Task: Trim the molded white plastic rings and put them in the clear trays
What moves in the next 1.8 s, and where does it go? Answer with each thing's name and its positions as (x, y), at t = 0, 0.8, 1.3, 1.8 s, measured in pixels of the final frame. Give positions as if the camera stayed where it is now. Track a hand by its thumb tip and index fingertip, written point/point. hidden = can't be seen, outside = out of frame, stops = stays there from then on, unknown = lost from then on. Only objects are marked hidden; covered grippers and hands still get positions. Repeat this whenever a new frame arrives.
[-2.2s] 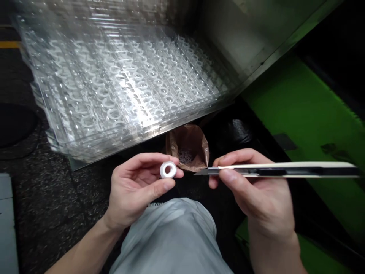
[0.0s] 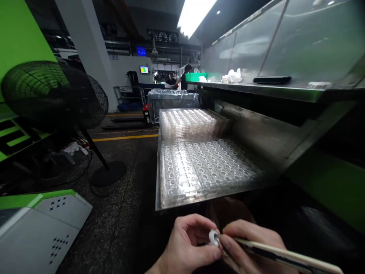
white plastic ring: (214, 238) (221, 233) (224, 236) (249, 255)
cream utility knife: (285, 257) (323, 272) outside outside
left hand: (225, 260)/(217, 229) (227, 248)/(224, 223) (226, 246)/(227, 226) (253, 271)/(251, 246)
right hand: (221, 241)/(221, 240) (236, 246)/(235, 241) (242, 240)/(244, 245) (324, 267)/outside

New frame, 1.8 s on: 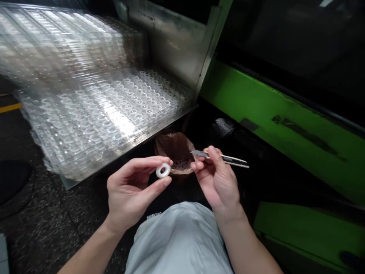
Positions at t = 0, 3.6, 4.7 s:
white plastic ring: (163, 170) outside (170, 165)
cream utility knife: (221, 158) hidden (183, 182)

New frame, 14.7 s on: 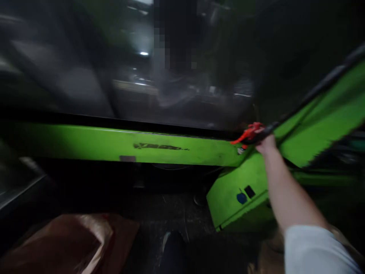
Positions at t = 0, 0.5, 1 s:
red air blow gun: (235, 186) (212, 163) (212, 163)
white plastic ring: hidden (87, 273) outside

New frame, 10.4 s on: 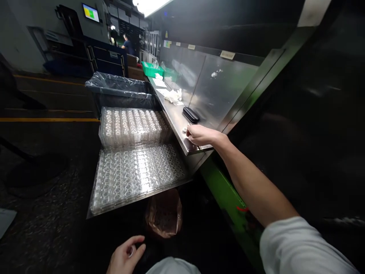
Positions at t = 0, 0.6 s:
right hand: (189, 137)/(189, 139) (184, 134)/(189, 130)

